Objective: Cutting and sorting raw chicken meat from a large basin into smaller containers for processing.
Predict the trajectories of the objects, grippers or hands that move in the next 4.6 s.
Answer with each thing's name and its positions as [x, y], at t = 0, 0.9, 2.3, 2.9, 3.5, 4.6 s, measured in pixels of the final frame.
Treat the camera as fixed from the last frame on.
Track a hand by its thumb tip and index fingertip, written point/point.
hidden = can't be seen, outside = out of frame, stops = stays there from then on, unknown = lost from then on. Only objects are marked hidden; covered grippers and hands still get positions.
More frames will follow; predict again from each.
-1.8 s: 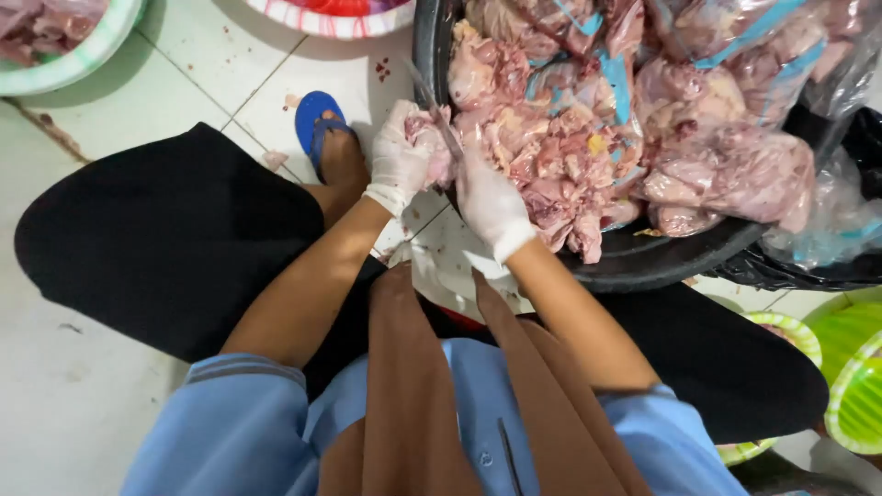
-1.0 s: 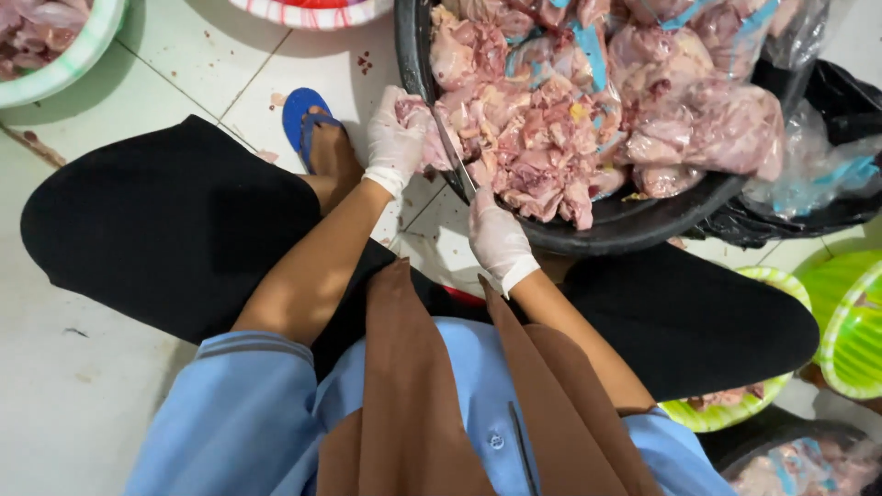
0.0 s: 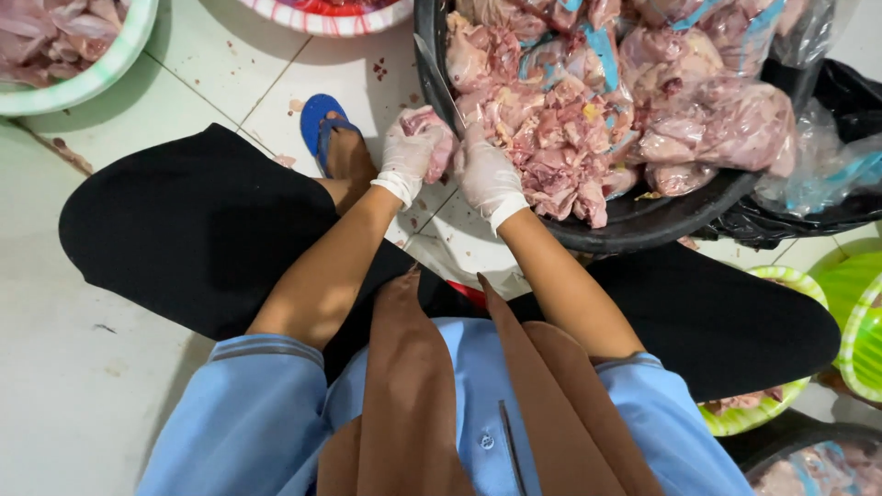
steel kitchen knife: [455, 117] [499, 195] [683, 140] hidden hidden [738, 121]
rounded raw chicken piece: [431, 141] [419, 67] hidden hidden hidden hidden
smooth pink raw chicken piece: hidden hidden [612, 185] [594, 154] [597, 171] [604, 151]
left hand: [439, 130]/[432, 110] [418, 54]/[393, 25] [609, 174]/[624, 151] [605, 162]/[604, 145] [599, 145]/[606, 137] [591, 145]/[616, 112]
right hand: [458, 152]/[464, 148] [507, 234]/[515, 229] [634, 130]/[636, 128] [632, 152]/[625, 134] [692, 125]/[691, 101] [758, 120]/[699, 123]

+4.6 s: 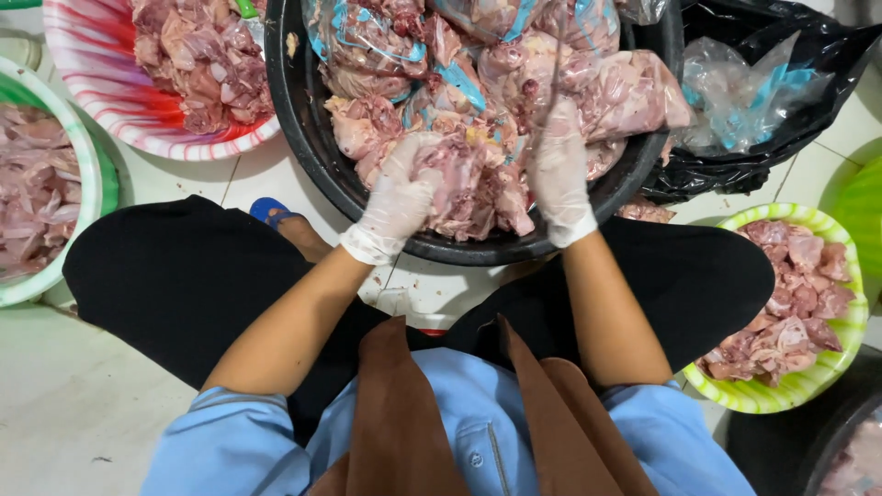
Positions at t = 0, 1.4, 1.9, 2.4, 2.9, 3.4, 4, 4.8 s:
steel kitchen knife: [550, 110] hidden [509, 149] [484, 149] [479, 134] [450, 146] [447, 155] [450, 142]
smooth pink raw chicken piece: [452, 176] [460, 200] [458, 151] [440, 158] [435, 159] [421, 151] [416, 136] [414, 137]
left hand: [436, 177]/[448, 141] [454, 177]/[444, 187] [445, 160]/[451, 119] [443, 162]/[437, 116] [438, 175]/[425, 115] [424, 168]/[420, 117] [405, 143]/[405, 127] [401, 152]/[404, 122]
right hand: [558, 105]/[527, 122] [514, 124]/[498, 131] [455, 165]/[473, 149] [481, 172]/[488, 144] [483, 158]/[487, 155] [456, 172]/[458, 146] [453, 184]/[451, 178] [455, 172]/[457, 172]

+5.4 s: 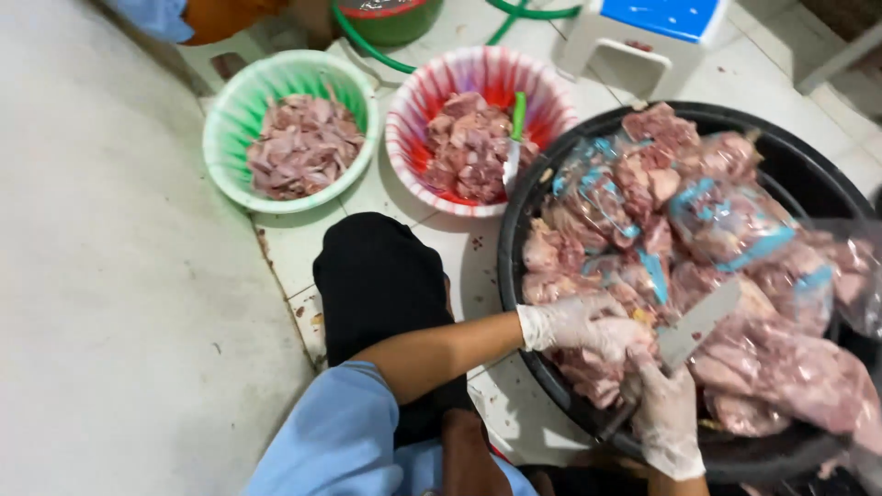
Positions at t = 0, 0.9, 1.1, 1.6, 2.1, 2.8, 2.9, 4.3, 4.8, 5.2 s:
steel kitchen knife: [673, 351] [647, 338] [654, 352] [650, 340] [640, 352] [653, 339] [653, 339] [647, 337] [601, 339] [612, 344]
smooth pink raw chicken piece: [623, 339] [617, 319] [621, 322] [623, 320] [614, 313] [623, 312] [623, 312] [603, 342] [593, 328] [599, 330]
left hand: [616, 356]/[625, 321] [619, 329]/[623, 301] [617, 319]/[620, 306] [618, 303]/[626, 303] [613, 293]/[623, 292] [613, 327]/[623, 289] [612, 316]/[621, 286] [606, 371]/[613, 321] [599, 345]/[594, 310] [595, 318]/[606, 313]
right hand: [636, 347]/[642, 364] [639, 347]/[640, 334] [669, 343]/[644, 362] [671, 334]/[639, 359] [679, 336]/[626, 366] [683, 329]/[636, 351] [682, 327]/[636, 351] [643, 337]/[640, 336] [609, 343]/[606, 316] [614, 343]/[611, 364]

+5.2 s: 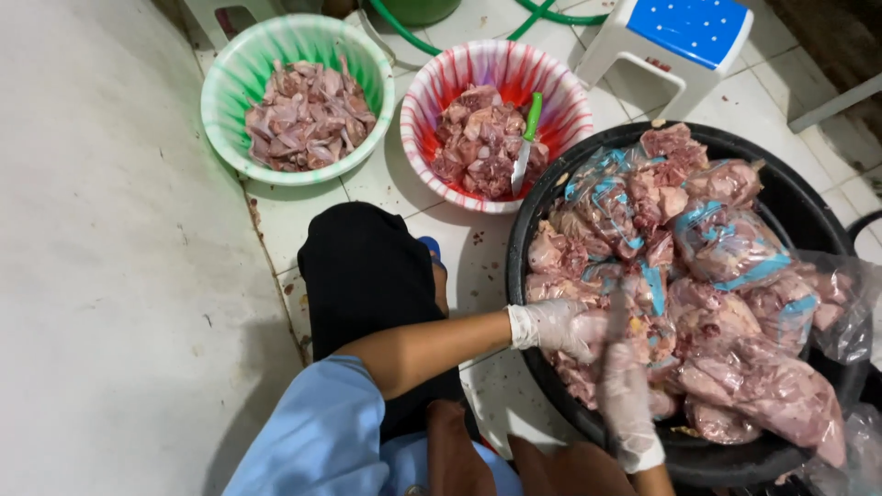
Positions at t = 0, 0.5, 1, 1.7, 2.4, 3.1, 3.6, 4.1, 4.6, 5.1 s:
steel kitchen knife: [613, 344] [602, 334] [648, 340] [724, 370] [670, 354] [712, 345] [687, 346] [664, 356] [683, 354] [677, 347]
smooth pink raw chicken piece: [590, 331] [571, 336] [482, 148] [438, 157] stops
raw chicken piece with pale skin: [547, 248] [547, 248] [547, 248] [540, 239] [642, 311] [623, 335] [627, 328] [639, 328] [643, 330] [632, 314]
left hand: [595, 319]/[606, 315] [579, 370]/[572, 336] [519, 176]/[502, 169] [547, 268]/[551, 244] [646, 306]/[647, 305] [618, 337]/[620, 314] [649, 347]/[632, 331] [636, 349]/[643, 317] [643, 346]/[641, 324] [613, 333]/[621, 309]
right hand: [617, 344]/[608, 364] [601, 346]/[603, 350] [646, 348]/[653, 344] [722, 378]/[726, 376] [646, 354]/[650, 342] [680, 317]/[675, 320] [641, 344]/[643, 352] [634, 350]/[676, 331] [655, 346]/[658, 348] [637, 331]/[632, 317]

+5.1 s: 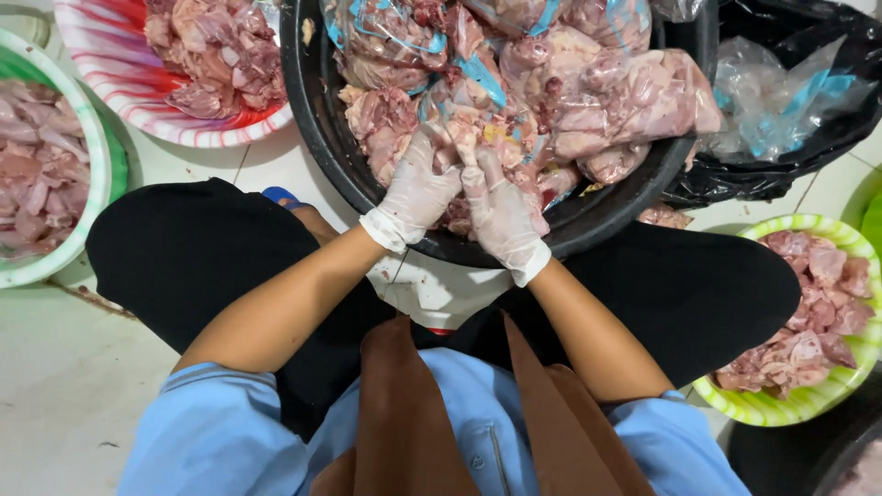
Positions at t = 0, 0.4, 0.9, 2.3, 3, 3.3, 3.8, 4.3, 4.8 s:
steel kitchen knife: [528, 140] [524, 136] [465, 148] [480, 140] [473, 165] [475, 157] [463, 144] [499, 149] [489, 164]
raw chicken piece with pale skin: [460, 145] [470, 176] [444, 160] [456, 159] [440, 164] [442, 172] [444, 146] [436, 150] [450, 154]
left hand: [470, 167]/[461, 139] [489, 189]/[470, 170] [475, 160]/[464, 150] [475, 176]/[460, 141] [447, 185]/[447, 148] [453, 157]/[439, 148] [448, 156]/[443, 143] [429, 164]/[427, 126] [446, 163]/[431, 141]
right hand: [465, 166]/[461, 149] [532, 103]/[502, 135] [464, 153]/[469, 136] [477, 123]/[475, 130] [492, 139]/[469, 193] [488, 134]/[460, 160] [473, 138]/[464, 141] [503, 129]/[504, 125] [453, 172]/[460, 178]

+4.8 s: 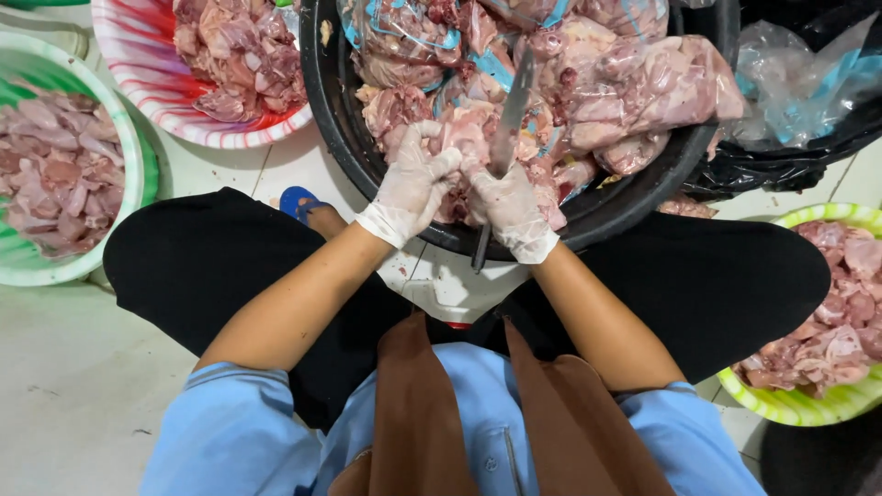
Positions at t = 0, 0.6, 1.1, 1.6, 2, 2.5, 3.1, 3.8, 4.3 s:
steel kitchen knife: [502, 154] [525, 135] [468, 171] [454, 168] [450, 177] [440, 199] [395, 219] [438, 184] [425, 201]
raw chicken piece with pale skin: [463, 145] [454, 147] [433, 171] [412, 189] [406, 197] [393, 202] [358, 170] [397, 184] [384, 177]
left hand: [459, 153]/[444, 132] [478, 156]/[463, 126] [435, 159]/[431, 146] [413, 186]/[403, 173] [398, 204]/[378, 214] [371, 203]/[384, 163] [402, 223]/[393, 168] [415, 191]/[396, 159] [406, 203]/[389, 165]
right hand: [466, 163]/[473, 169] [500, 153]/[500, 133] [436, 182]/[436, 160] [418, 188]/[421, 187] [422, 199]/[425, 200] [411, 211]/[411, 194] [402, 217]/[390, 201] [439, 178]/[428, 165] [431, 192]/[417, 165]

